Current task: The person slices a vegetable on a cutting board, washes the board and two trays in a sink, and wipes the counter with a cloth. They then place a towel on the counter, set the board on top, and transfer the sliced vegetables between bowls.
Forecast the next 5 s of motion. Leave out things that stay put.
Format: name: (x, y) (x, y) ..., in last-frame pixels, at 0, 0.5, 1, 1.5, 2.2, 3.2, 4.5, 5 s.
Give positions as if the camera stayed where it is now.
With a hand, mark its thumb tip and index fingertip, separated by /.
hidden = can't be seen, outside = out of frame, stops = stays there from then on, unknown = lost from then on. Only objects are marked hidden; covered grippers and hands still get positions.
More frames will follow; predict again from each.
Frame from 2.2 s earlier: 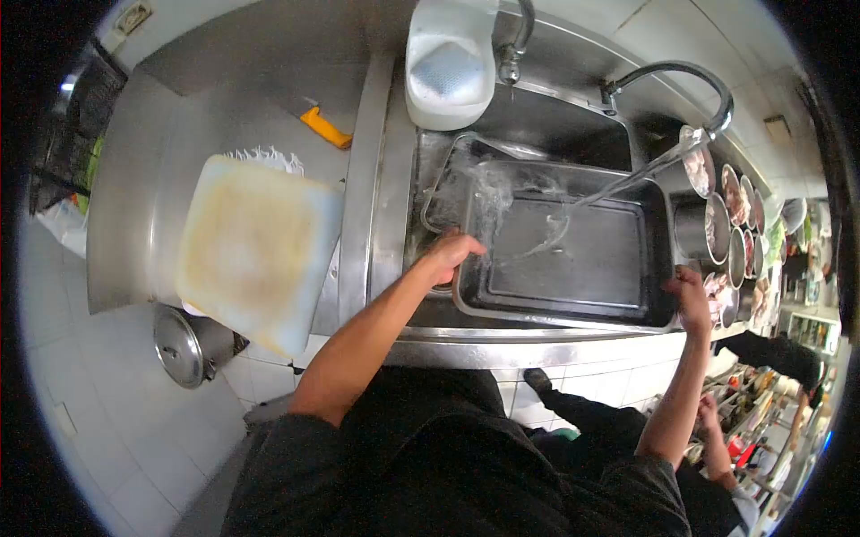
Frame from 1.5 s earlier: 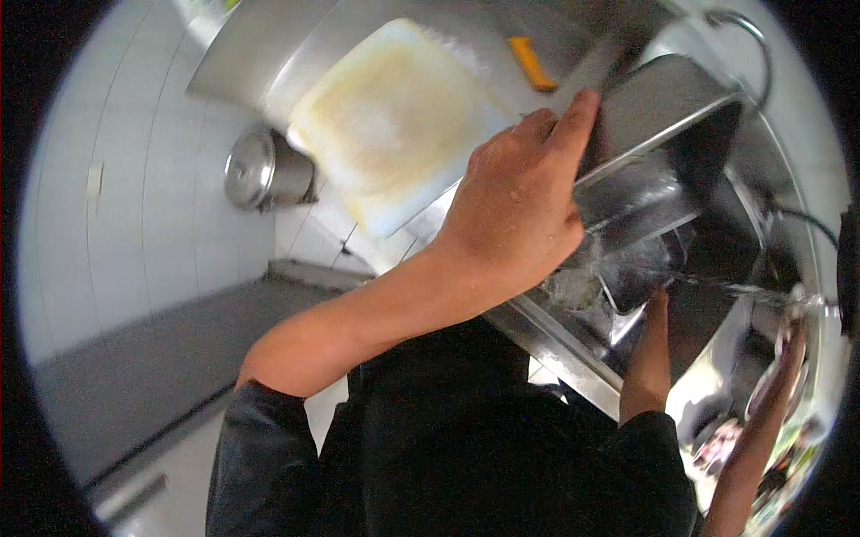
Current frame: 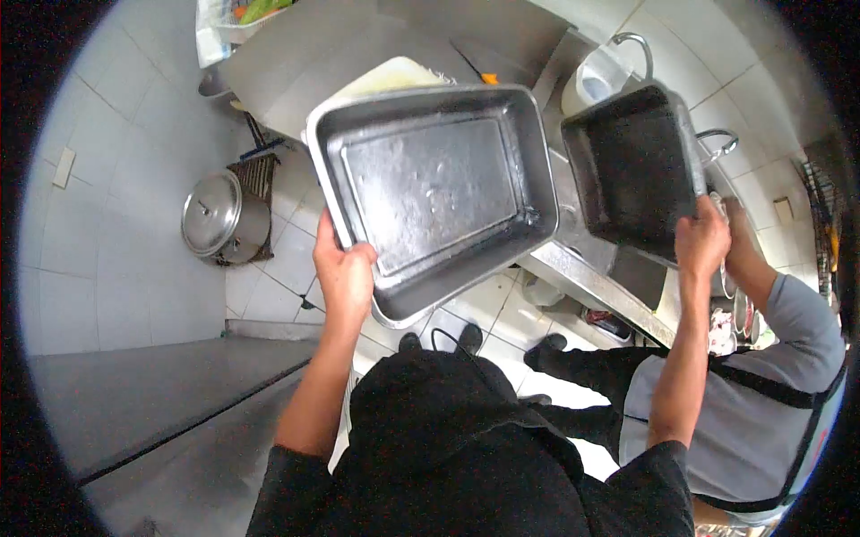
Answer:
shiny rectangular steel tray: (433, 195) (414, 212) (458, 208) (518, 166) (501, 180) hidden hidden hidden
dark rectangular steel tray: (632, 172) (580, 123) (460, 198) (523, 160) (511, 179) hidden hidden hidden
left hand: (364, 253)/(345, 206) (372, 229)/(371, 224) (387, 250)/(387, 228) (473, 218)/(442, 135) (462, 270)/(418, 195) unknown
right hand: (694, 217)/(698, 211) (710, 162)/(708, 156) (560, 207)/(575, 172) (493, 237)/(481, 232) (496, 259)/(494, 246) (541, 277)/(545, 252) (640, 202)/(639, 200) (670, 195)/(668, 189)

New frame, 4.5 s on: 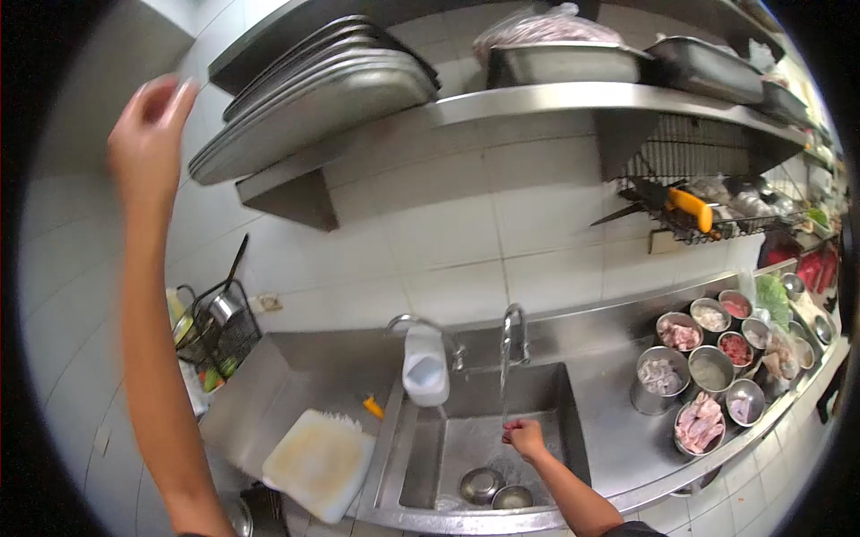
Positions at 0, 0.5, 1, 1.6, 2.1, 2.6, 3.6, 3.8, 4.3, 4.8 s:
left hand: (190, 87)/(174, 86) (508, 424)/(509, 423) (481, 461)/(474, 452) (316, 522)/(317, 526) (323, 509)/(328, 511) (329, 501)/(334, 505) (482, 439)/(480, 437) (506, 438)/(503, 435) (489, 456)/(492, 447) (421, 461)/(417, 454)
right hand: (506, 432)/(505, 431) (512, 414)/(510, 408) (530, 377)/(529, 360) (538, 367)/(544, 373) (544, 490)/(542, 492) (501, 472)/(503, 470) (511, 396)/(506, 386) (504, 416)/(502, 416) (513, 449)/(515, 452) (519, 501)/(527, 502)

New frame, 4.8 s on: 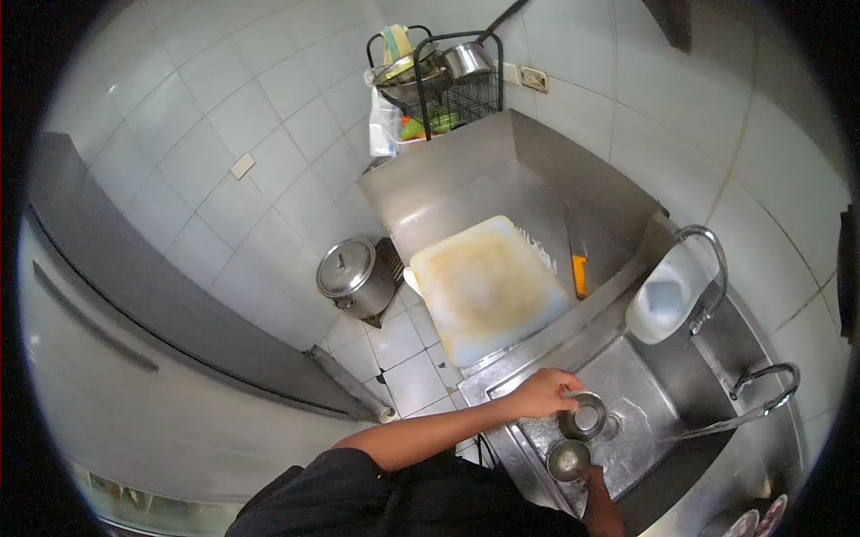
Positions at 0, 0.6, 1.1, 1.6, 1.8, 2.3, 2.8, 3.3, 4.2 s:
small steel bowl: (568, 460) (565, 440) (592, 439) (595, 455) (601, 452) (598, 449) (598, 449) (598, 449) hidden
steel faucet handle: (736, 391) (736, 391) (736, 391) (736, 391) (736, 391) (742, 384) (743, 388) (659, 359) hidden
left hand: (576, 409)/(579, 392) (547, 406)/(552, 391) (532, 402)/(535, 387) (559, 414)/(560, 405) (589, 434)/(591, 428) (606, 430)/(614, 416) (381, 341)/(378, 336) (345, 364)/(338, 364) (325, 284)/(322, 285)
right hand: (579, 465)/(580, 472) (570, 451)/(577, 455) (591, 451)/(594, 455) (611, 451)/(616, 456) (625, 440)/(628, 441) (729, 394)/(743, 386) (737, 386)/(728, 396) (582, 398)/(586, 397) (478, 249)/(480, 249)

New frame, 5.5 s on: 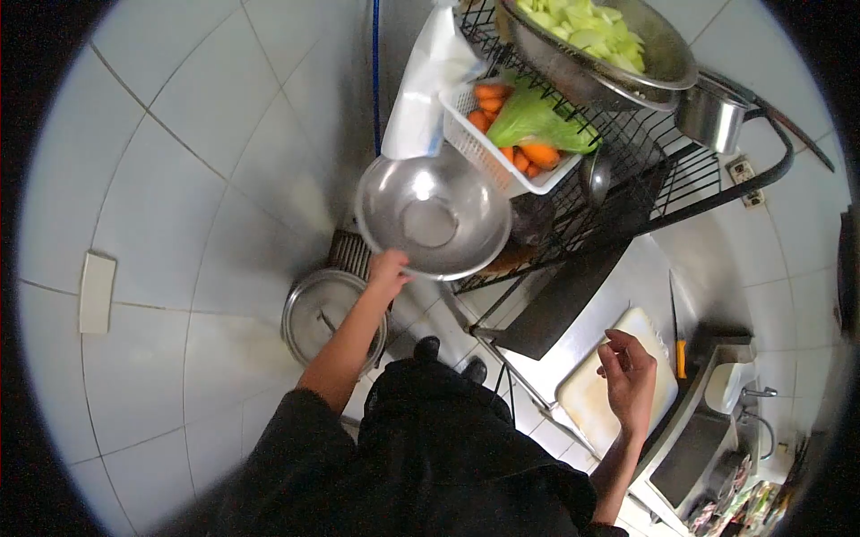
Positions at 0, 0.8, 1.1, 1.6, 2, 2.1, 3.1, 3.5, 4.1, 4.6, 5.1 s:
large steel mixing bowl: (431, 212) (368, 223) (575, 264) (679, 348) (680, 346) (680, 346) (661, 355) (672, 371) (595, 302) (485, 310) (482, 311)
steel colander: (598, 40) (598, 40) (598, 40) (598, 40) (598, 40) (598, 40) (604, 27) (611, 30) outside (515, 220) (752, 460)
sliced green vegetable: (586, 27) (586, 27) (586, 27) (586, 27) (586, 27) (586, 27) (588, 26) (597, 23) outside (468, 312) (482, 326)
left hand: (402, 255)/(403, 254) (293, 353)/(303, 335) (440, 378)/(445, 360) (666, 413)/(658, 365) (607, 366)/(604, 349) (588, 355)/(584, 335) (550, 7)/(527, 15) outside outside (318, 276)/(324, 256) outside
right hand: (605, 348)/(607, 335) (614, 352)/(611, 337) (687, 400)/(665, 374) (683, 424)/(676, 414) (675, 422)/(671, 416) (678, 422)/(675, 417) (651, 430)/(648, 422) (645, 459)/(642, 457) (645, 427)/(634, 408) (555, 391)/(533, 369) (556, 406)/(535, 378)

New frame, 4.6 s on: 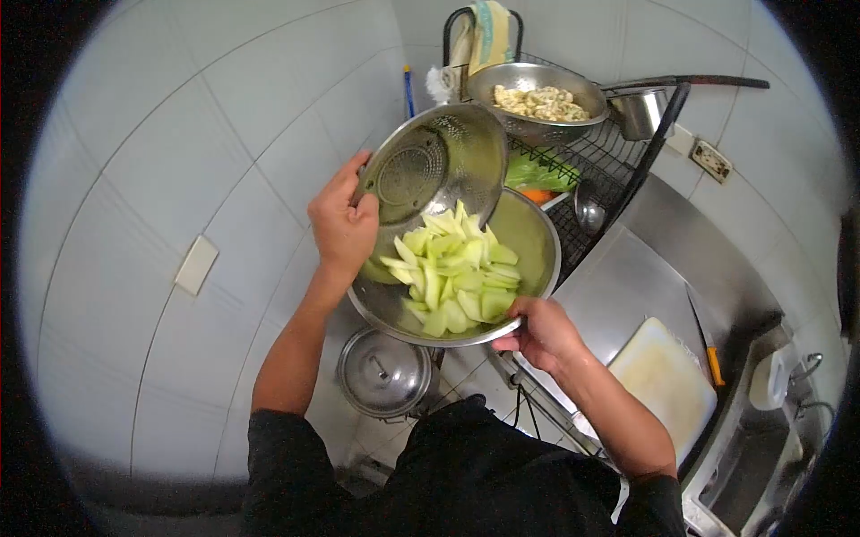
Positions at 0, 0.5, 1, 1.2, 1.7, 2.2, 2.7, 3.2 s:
large steel mixing bowl: (464, 268) (462, 270) (479, 220) (470, 107) (509, 107) stops
steel colander: (430, 175) (471, 160) (209, 264) (271, 282) (321, 262) (348, 262) (643, 349) (643, 301)
sliced green vegetable: (453, 271) (464, 282) (482, 238) (479, 122) (513, 107) stops
left hand: (360, 196)/(362, 189) (348, 193)/(342, 215) (190, 338)/(182, 331) (238, 336)/(231, 329) (281, 303)/(279, 302) (289, 300)/(286, 290) (477, 371)/(485, 334) (465, 303)/(465, 300)
right hand: (507, 305)/(495, 299) (516, 326)/(504, 314) (550, 297)/(535, 281) (529, 163)/(517, 154) (462, 165)/(470, 160) (414, 367)/(416, 347) (629, 429)/(630, 418) (645, 336)/(642, 335)

